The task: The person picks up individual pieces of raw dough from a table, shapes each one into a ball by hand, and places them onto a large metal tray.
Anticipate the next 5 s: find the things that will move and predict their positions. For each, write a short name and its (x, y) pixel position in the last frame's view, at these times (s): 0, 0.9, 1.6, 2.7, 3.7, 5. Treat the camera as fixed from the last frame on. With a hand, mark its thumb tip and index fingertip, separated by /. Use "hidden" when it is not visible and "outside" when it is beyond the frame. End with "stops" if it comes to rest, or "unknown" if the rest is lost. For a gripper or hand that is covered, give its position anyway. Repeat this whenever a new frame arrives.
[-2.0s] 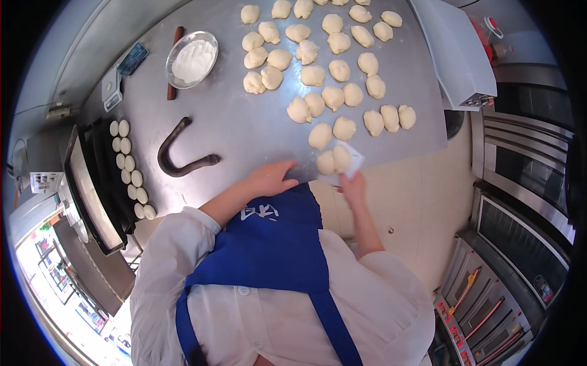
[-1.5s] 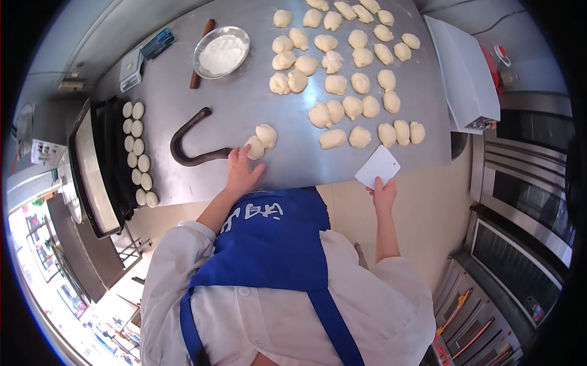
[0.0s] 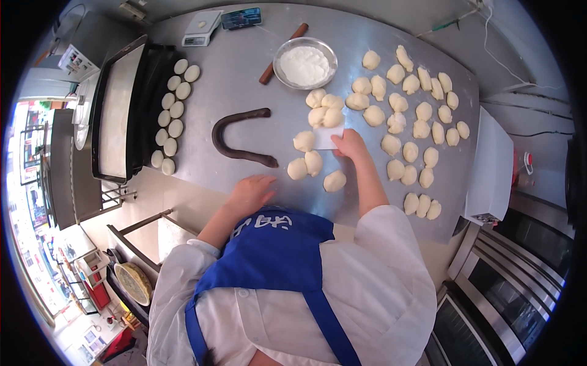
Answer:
raw dough piece: (305, 141) (251, 147) (193, 151) hidden (225, 176) (209, 174)
left hand: (272, 194)/(274, 180) (233, 148)/(249, 146) (217, 147)/(228, 136) (202, 150)/(226, 143) (233, 160)/(248, 161) (223, 158)/(230, 158)
right hand: (335, 137)/(339, 140) (263, 135)/(270, 130) (215, 140)/(214, 130) (217, 155)/(218, 156) (252, 152)/(252, 156) (279, 140)/(269, 150)

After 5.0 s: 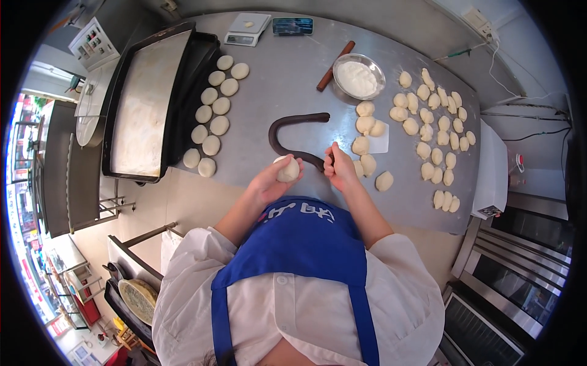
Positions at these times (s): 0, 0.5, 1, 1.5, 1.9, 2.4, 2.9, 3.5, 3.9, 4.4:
raw dough piece: (286, 169) (295, 167) (311, 162) (307, 162) (264, 158) (270, 164) (289, 166) (316, 166) (284, 159) (283, 163)
small dark paste piece: (330, 157) (294, 166) (316, 161) (325, 160) (315, 161) (301, 161) (288, 161) (321, 163) (334, 156) hidden
left hand: (289, 156)/(294, 157) (291, 152)/(304, 158) (316, 154)/(318, 155) (299, 146)/(315, 155) (255, 150)/(273, 151) (267, 155)/(281, 152) (285, 151)/(296, 156) (312, 147)/(327, 157) (277, 148)/(295, 153) (290, 159)/(301, 156)
right hand: (337, 143)/(327, 152) (311, 169)/(315, 153) (325, 170)/(327, 168) (332, 156)/(326, 155) (330, 119)/(330, 143) (333, 124)/(320, 141) (328, 169)/(331, 160) (320, 165)/(324, 157) (339, 136)/(332, 150) (292, 169)/(290, 148)

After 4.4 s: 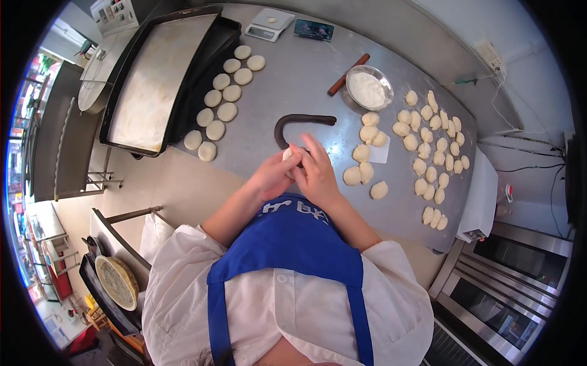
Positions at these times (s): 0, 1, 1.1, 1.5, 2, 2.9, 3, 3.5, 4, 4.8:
raw dough piece: (290, 156) (295, 146) (295, 153) (314, 142) (316, 132) (302, 131) (298, 136) (273, 137) hidden hidden
left hand: (297, 153)/(307, 152) (294, 145)/(305, 135) (290, 141)/(308, 135) (299, 135)/(307, 124) (309, 123)/(321, 131) (293, 122)/(312, 126) (290, 125)/(308, 129) (262, 131)/(281, 132) (259, 156)/(251, 140) (268, 145)/(257, 122)
right hand: (299, 163)/(300, 141) (299, 143)/(292, 139) (298, 144)/(292, 142) (320, 123)/(312, 134) (324, 124)/(318, 118) (305, 131)/(300, 122) (302, 131)/(298, 122) (272, 137)/(271, 128) (269, 151)/(281, 124) (296, 156)/(300, 141)

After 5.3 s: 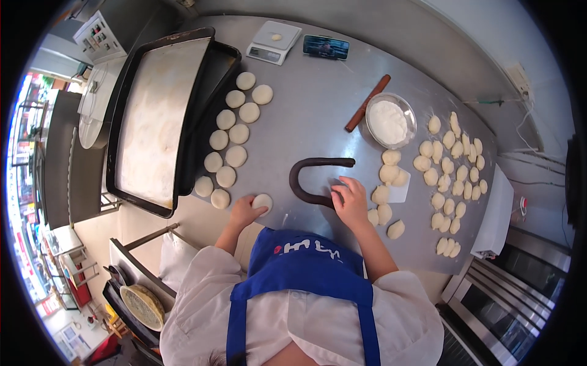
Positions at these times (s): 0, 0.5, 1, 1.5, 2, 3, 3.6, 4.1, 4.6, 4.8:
raw dough piece: (262, 203) (274, 74) stops
raw dough piece: (391, 157) (391, 157) (378, 162) (308, 216) (307, 222) hidden (298, 230) (314, 237) (313, 228) (313, 225)
left hand: (265, 206)/(257, 199) (271, 81)/(262, 80) (295, 194)/(294, 182) (302, 199)/(317, 198) (307, 212)/(313, 196) (293, 215)/(318, 212) (293, 200)/(315, 196) (312, 209)/(326, 206) (330, 225)/(338, 197) (323, 221)/(337, 198)
right hand: (336, 193)/(338, 188) (398, 172)/(403, 168) (373, 165)/(382, 160) (327, 220)/(337, 204) (317, 210)/(311, 196) (306, 227)/(306, 223) (306, 219)/(300, 204) (313, 198)/(308, 198) (337, 209)/(344, 204) (338, 207)/(344, 204)

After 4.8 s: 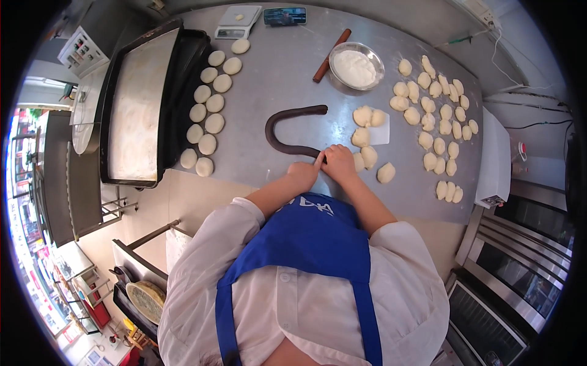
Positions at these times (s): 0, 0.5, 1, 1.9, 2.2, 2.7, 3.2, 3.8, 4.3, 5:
long dark paste rope: (270, 128) (266, 142) stops
raw dough piece: (293, 167) (293, 161) (289, 167) (280, 152) (274, 160) (263, 160) (250, 163) (247, 163) (237, 156) (362, 131)
small dark paste piece: hidden hidden (335, 142) (281, 151) (269, 156) hidden hidden hidden hidden hidden
left hand: (311, 177)/(321, 152) (298, 153)/(300, 149) (286, 157)/(299, 156) (287, 152)/(289, 140) (275, 155)/(276, 147) (257, 152)/(260, 148) (256, 159)/(259, 143) (239, 157)/(245, 137) (240, 149)/(237, 132) (256, 167)/(270, 162)
right hand: (324, 161)/(329, 157) (337, 137)/(330, 147) (340, 132)/(331, 138) (293, 159)/(293, 155) (298, 148)/(298, 145) (303, 152)/(299, 140) (244, 159)/(240, 159) (231, 161)/(239, 162) (235, 152)/(221, 129) (364, 130)/(363, 121)

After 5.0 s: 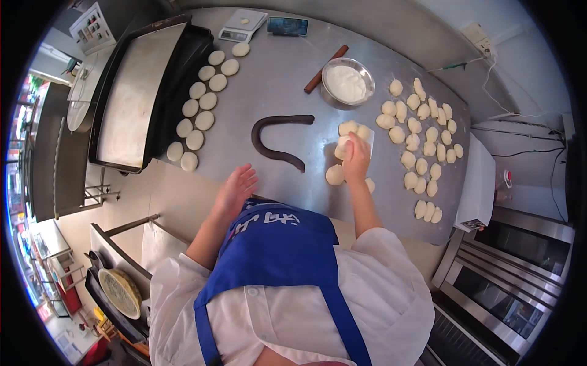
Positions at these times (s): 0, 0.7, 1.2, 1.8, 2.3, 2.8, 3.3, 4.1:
raw dough piece: (346, 144) (356, 84) (272, 139) (259, 143) (251, 148) hidden hidden (258, 161)
left hand: (239, 166)/(253, 163) (256, 185)/(261, 183) (260, 126)/(275, 125) (246, 130)/(265, 126) (253, 146)/(252, 141) (265, 138)/(249, 122) (267, 137)/(249, 120) (261, 149)/(253, 147)
right hand: (348, 142)/(348, 134) (351, 87)/(349, 82) (273, 132)/(269, 124) (258, 136)/(255, 125) (265, 136)/(269, 117) (309, 145)/(307, 134) (307, 151)/(305, 142) (304, 157)/(304, 152)

